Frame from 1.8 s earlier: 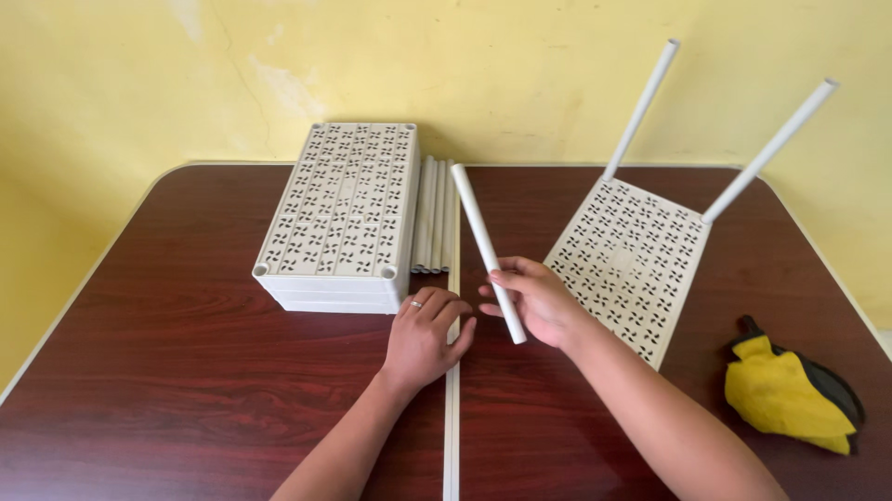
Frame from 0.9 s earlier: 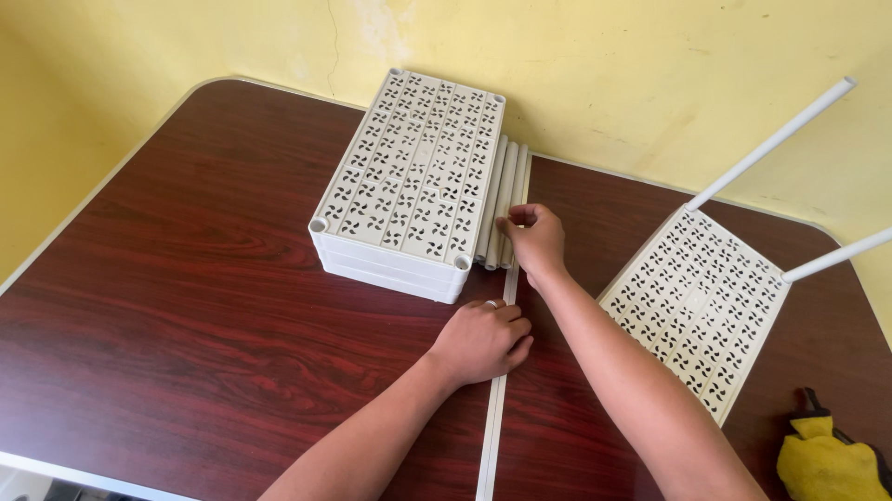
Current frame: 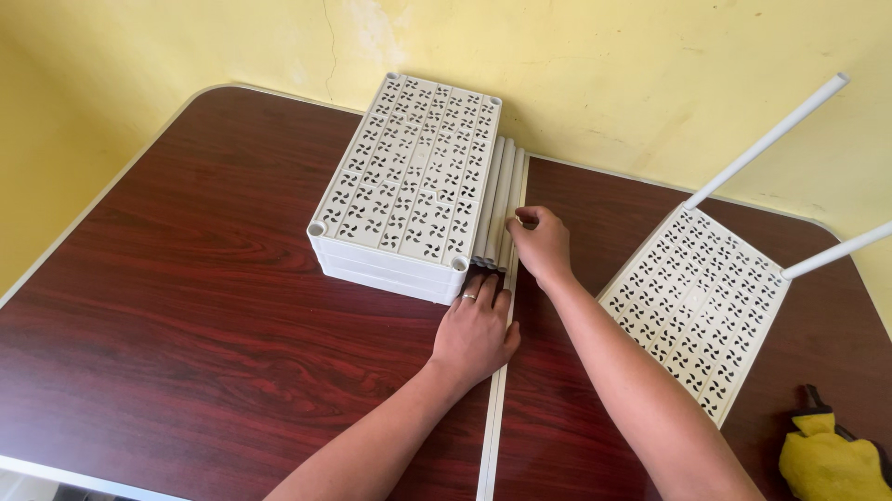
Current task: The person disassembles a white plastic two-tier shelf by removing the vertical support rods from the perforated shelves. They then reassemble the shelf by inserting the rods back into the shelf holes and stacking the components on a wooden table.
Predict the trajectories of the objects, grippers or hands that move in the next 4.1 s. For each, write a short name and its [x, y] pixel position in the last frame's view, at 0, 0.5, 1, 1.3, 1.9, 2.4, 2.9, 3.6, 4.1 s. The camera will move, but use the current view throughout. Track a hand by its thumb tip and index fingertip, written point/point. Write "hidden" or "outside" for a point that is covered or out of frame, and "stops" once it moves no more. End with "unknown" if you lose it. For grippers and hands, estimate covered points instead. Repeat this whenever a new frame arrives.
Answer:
white perforated shelf panel: [693, 302] [693, 302] [693, 302] [693, 302] [653, 331] [553, 384] [557, 380] [575, 390] [599, 387]
white plastic support rod: [842, 250] [842, 250] [842, 250] [842, 250] outside [819, 320] [828, 325] [668, 278] [528, 203]
left hand: [514, 326]/[499, 293] [514, 328]/[500, 293] [512, 327]/[505, 293] [550, 391]/[565, 359] [684, 447]/[686, 392] [714, 408]/[696, 339] [711, 410]/[698, 343] [706, 413]/[689, 354] [546, 383]/[543, 360]
right hand: [511, 220]/[520, 212] [512, 238]/[521, 226] [601, 246]/[603, 243] [796, 276]/[804, 277] [843, 283]/[824, 307] [780, 336]/[750, 357] [818, 338]/[751, 348] [655, 331]/[634, 305] [518, 206]/[517, 213]

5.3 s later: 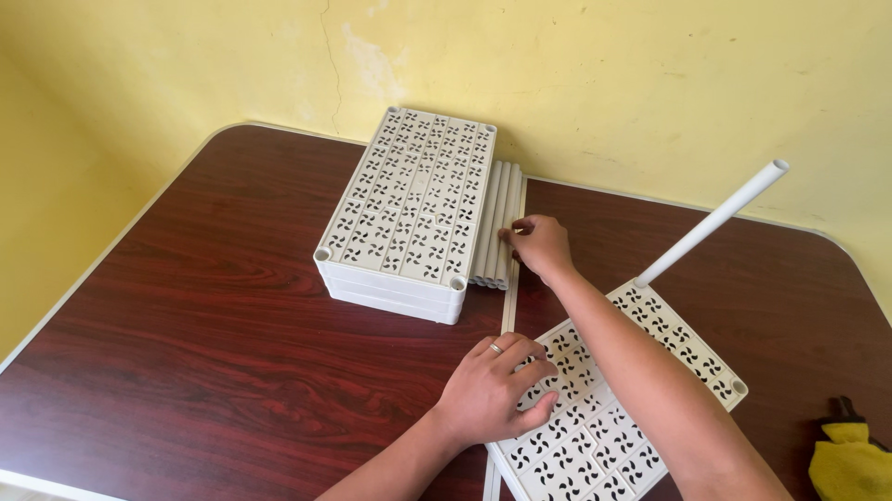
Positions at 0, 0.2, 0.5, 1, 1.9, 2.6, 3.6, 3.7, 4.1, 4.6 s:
white perforated shelf panel: [606, 397] [610, 398] [611, 400] [598, 405] [565, 408] [569, 422] [569, 428] [567, 426] [571, 426] [560, 422]
white plastic support rod: [712, 223] [712, 223] [712, 223] [712, 223] [720, 233] [685, 243] [679, 240] [679, 240] [663, 189] [512, 201]
left hand: [553, 397]/[548, 375] [555, 397]/[551, 376] [555, 398]/[549, 376] [637, 360]/[616, 311] [696, 259]/[685, 269] [679, 269]/[671, 292] [668, 282]/[654, 278] [669, 280]/[662, 280] [638, 252]/[626, 234] [512, 230]/[506, 205]
right hand: [502, 231]/[516, 225] [502, 230]/[517, 226] [539, 240]/[546, 245] [712, 247]/[699, 243] [697, 262]/[664, 260] [687, 269]/[646, 276] [671, 271]/[645, 280] [671, 273]/[646, 280] [674, 273]/[642, 273] [640, 277]/[628, 277]

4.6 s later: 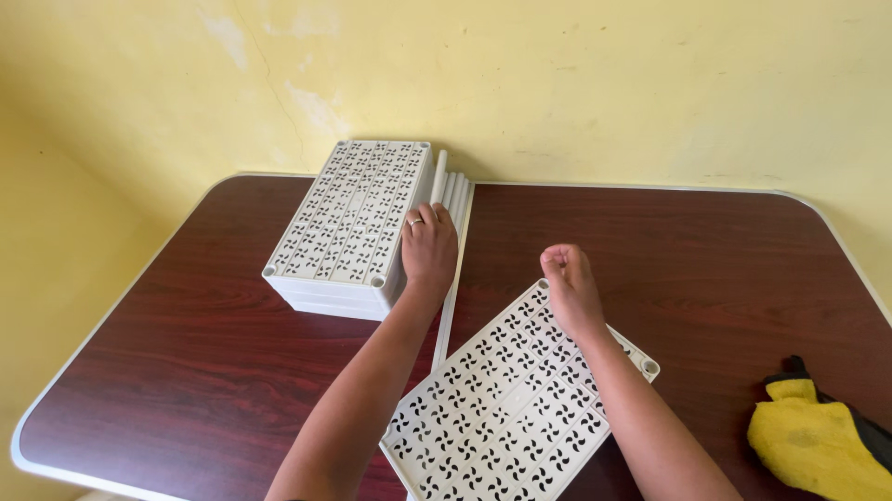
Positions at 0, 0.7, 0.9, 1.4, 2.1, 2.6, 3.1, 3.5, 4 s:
white perforated shelf panel: [516, 401] [514, 392] [514, 391] [526, 404] [551, 364] [555, 365] [555, 362] [556, 366] [554, 340]
white plastic support rod: [435, 203] [439, 213] [437, 221] stops
left hand: [437, 229]/[428, 208] [441, 232]/[434, 213] [466, 245]/[459, 212] [530, 439]/[546, 347] [505, 320]/[480, 313] [460, 302]/[441, 299] [493, 333]/[477, 321] [510, 362]/[480, 325] [522, 366]/[493, 310]
right hand: [547, 253]/[548, 255] [536, 255]/[541, 253] [535, 254]/[540, 253] [554, 251]/[550, 255] [601, 309]/[613, 296] [605, 311]/[613, 301] [611, 305]/[619, 298] [626, 313]/[662, 302] [695, 314]/[724, 293]

